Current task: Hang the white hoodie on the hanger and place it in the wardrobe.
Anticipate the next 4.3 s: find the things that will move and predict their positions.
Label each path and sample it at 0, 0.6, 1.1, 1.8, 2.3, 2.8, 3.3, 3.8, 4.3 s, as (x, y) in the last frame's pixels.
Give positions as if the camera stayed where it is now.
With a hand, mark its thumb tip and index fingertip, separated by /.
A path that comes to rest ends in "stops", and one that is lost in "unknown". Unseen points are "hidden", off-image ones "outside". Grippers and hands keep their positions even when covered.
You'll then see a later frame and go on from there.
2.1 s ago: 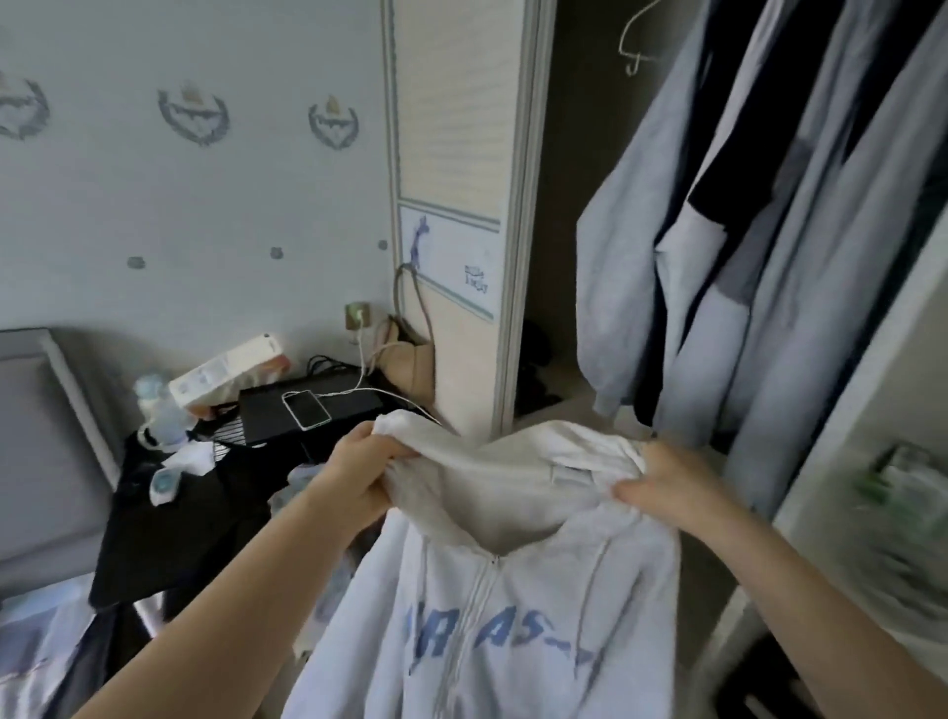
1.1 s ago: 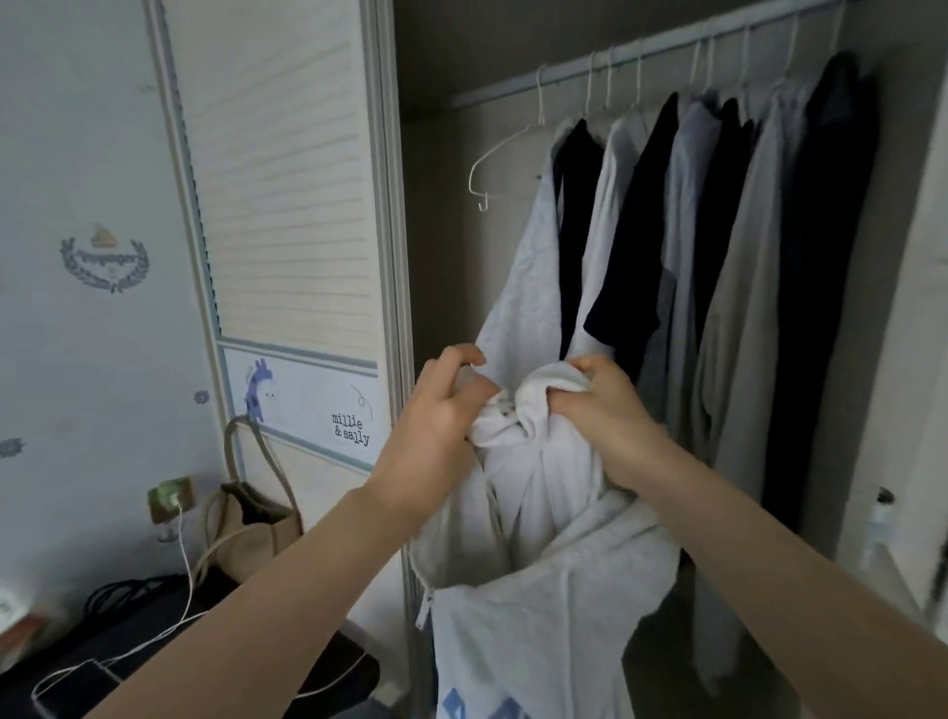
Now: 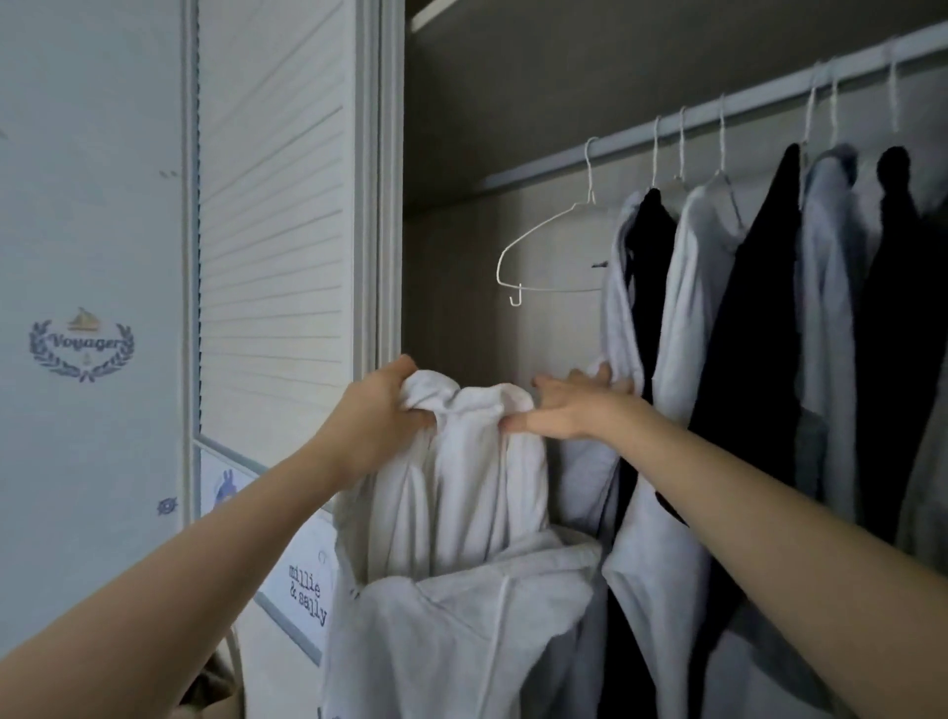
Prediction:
white zip hoodie with blue lettering: (456, 571) (506, 504) (495, 468) (500, 463) (491, 523) outside outside outside outside
white wire hanger: (570, 237) (570, 237) (528, 236) (515, 229) (484, 253) hidden hidden hidden hidden
left hand: (427, 405)/(417, 396) (478, 345)/(474, 343) (478, 344)/(475, 342) (487, 355)/(481, 352) (491, 373)/(485, 373) (471, 508)/(455, 503) (490, 582)/(472, 556) (568, 521)/(564, 478) outside/(708, 624)
right hand: (499, 422)/(537, 388) (573, 336)/(617, 356) (582, 229)/(587, 224) (557, 225)/(555, 229) (571, 263)/(559, 262) (900, 477)/(909, 542) unknown

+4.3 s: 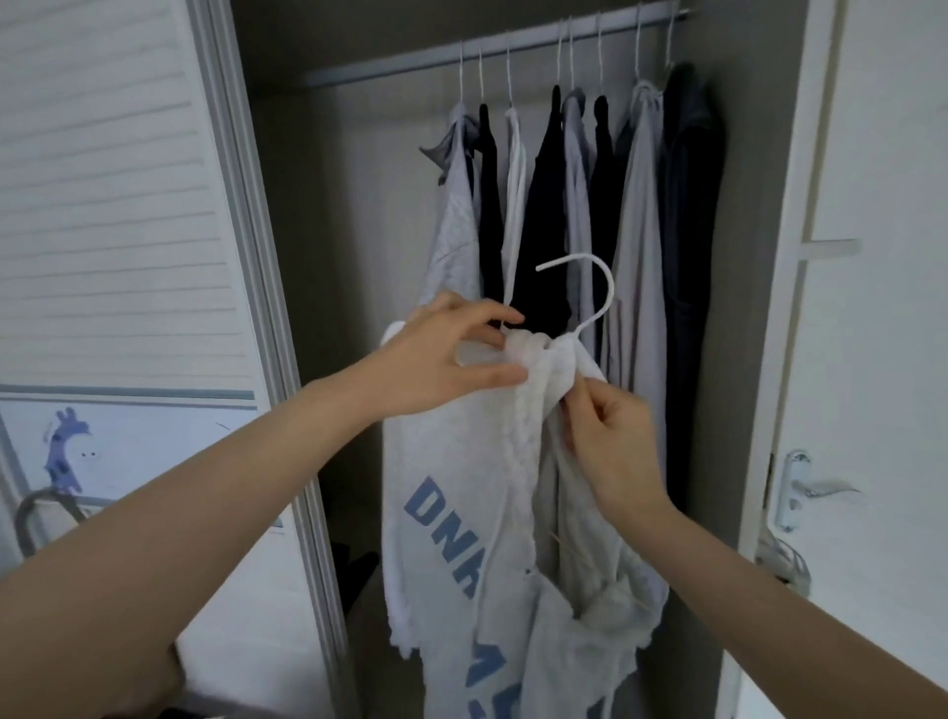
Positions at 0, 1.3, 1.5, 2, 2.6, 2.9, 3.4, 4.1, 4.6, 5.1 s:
white zip hoodie with blue lettering: (504, 534) (419, 536) (423, 554) (437, 555) (448, 518) (452, 520) (462, 524) (440, 527) (438, 504) (443, 488)
white wire hanger: (575, 338) (415, 369) (407, 383) (389, 391) (384, 322) (398, 325) (384, 329) (393, 329) (433, 290) (404, 279)
left hand: (530, 382)/(527, 332) (387, 328)/(379, 329) (382, 358)/(371, 353) (374, 381)/(372, 376) (368, 318)/(366, 311) (386, 326)/(386, 312) (373, 327)/(373, 318) (402, 333)/(402, 321) (325, 332)/(317, 360) (328, 316)/(317, 329)
right hand: (572, 376)/(580, 433) (600, 579)/(589, 563) (600, 513)/(589, 505) (626, 450)/(627, 462) (572, 335)/(605, 376) (602, 348)/(606, 379) (536, 315)/(595, 379) (484, 362)/(465, 356) (533, 311)/(539, 317) (548, 295)/(551, 319)

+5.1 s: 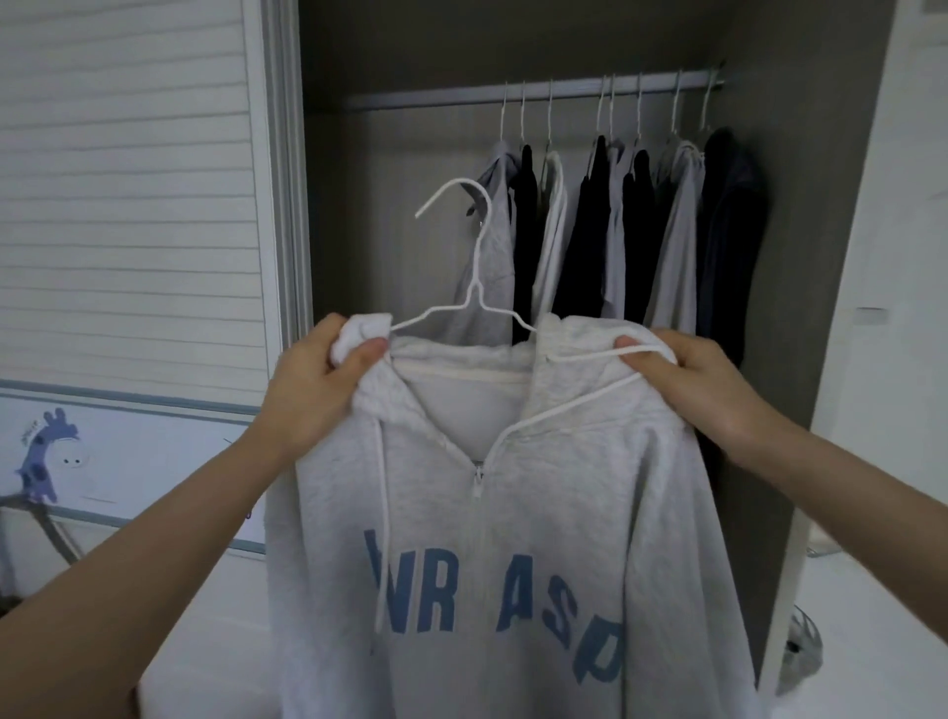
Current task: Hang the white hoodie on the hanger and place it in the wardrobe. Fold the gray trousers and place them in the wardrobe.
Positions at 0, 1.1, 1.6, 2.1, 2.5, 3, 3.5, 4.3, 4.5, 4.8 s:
white zip hoodie with blue lettering: (496, 534) (417, 360) (387, 306) (418, 321) (434, 345) (383, 577) stops
white wire hanger: (477, 311) hidden (433, 77) (466, 120) (456, 150) (452, 149) hidden hidden hidden hidden
left hand: (380, 340)/(363, 352) (289, 173)/(356, 203) (354, 276)/(358, 230) (399, 286)/(403, 273) (414, 316)/(412, 294) (366, 375)/(363, 331) (187, 604)/(194, 561) outside outside outside

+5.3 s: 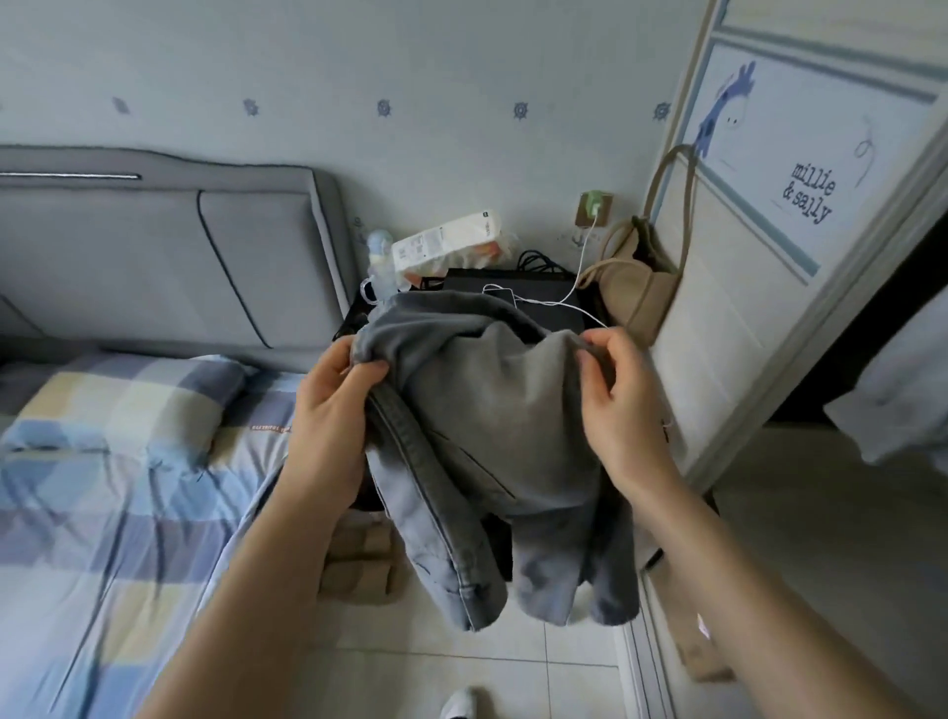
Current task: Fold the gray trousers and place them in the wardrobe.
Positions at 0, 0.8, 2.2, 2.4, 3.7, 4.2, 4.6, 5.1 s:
gray denim trousers: (489, 437) outside outside outside outside outside outside outside
left hand: (384, 364)/(401, 356) outside outside outside unknown
right hand: (580, 351)/(574, 344) (220, 498)/(196, 501) outside outside outside outside outside (72, 588)/(79, 581)

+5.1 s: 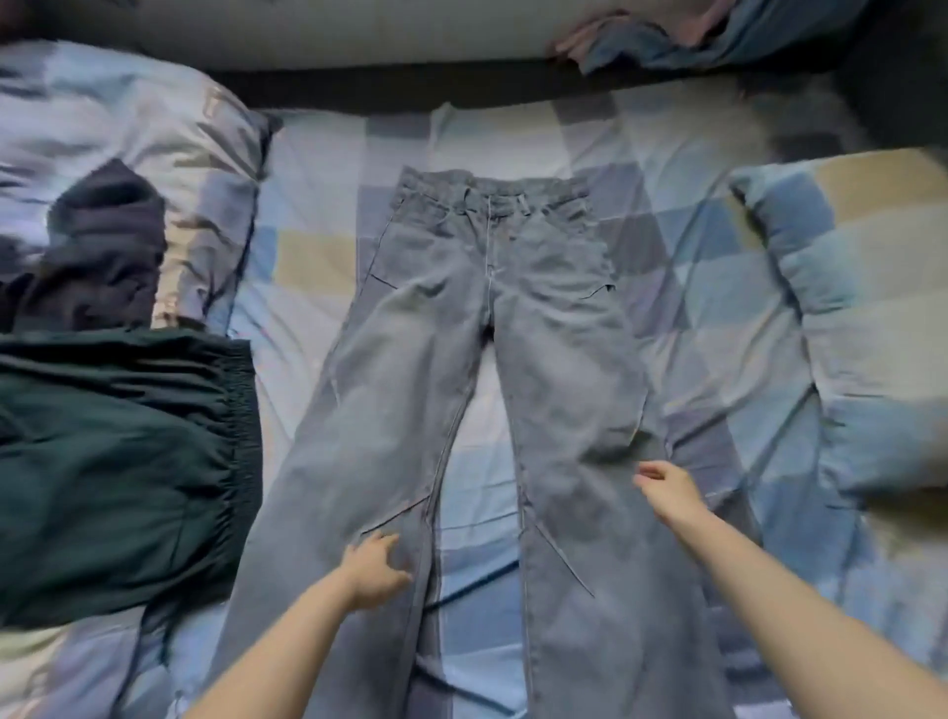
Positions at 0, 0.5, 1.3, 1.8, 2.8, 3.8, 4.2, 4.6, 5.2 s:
gray denim trousers: (489, 400) (490, 439) (482, 455) (453, 468) (498, 448) (447, 433) (439, 440) (420, 427) (418, 428)
left hand: (407, 572)/(391, 527) (479, 623)/(446, 600) (283, 703)/(259, 672) outside (487, 499)/(486, 448) (417, 390)/(416, 392) (384, 425)/(383, 437) (337, 398)/(337, 401) (328, 414)/(332, 429)
right hand: (640, 486)/(644, 474) (649, 550)/(678, 551) (527, 633)/(519, 609) (381, 668)/(383, 662) (647, 425)/(667, 426) (404, 467)/(397, 432) (398, 339)/(372, 330) (371, 313)/(352, 305) (512, 354)/(511, 367)

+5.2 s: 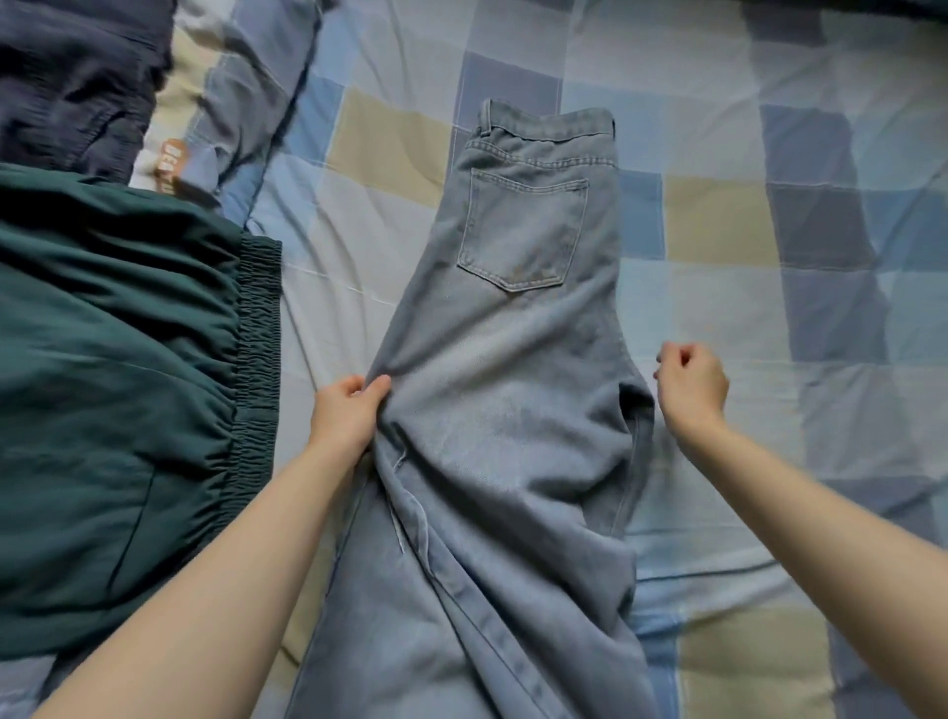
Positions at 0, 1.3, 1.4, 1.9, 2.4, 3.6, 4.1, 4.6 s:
gray denim trousers: (496, 415) (532, 554) (534, 569) (502, 638) (464, 668) outside outside (493, 548)
left hand: (386, 375)/(387, 397) outside outside outside outside outside outside outside
right hand: (673, 344)/(661, 362) outside outside outside outside outside outside outside

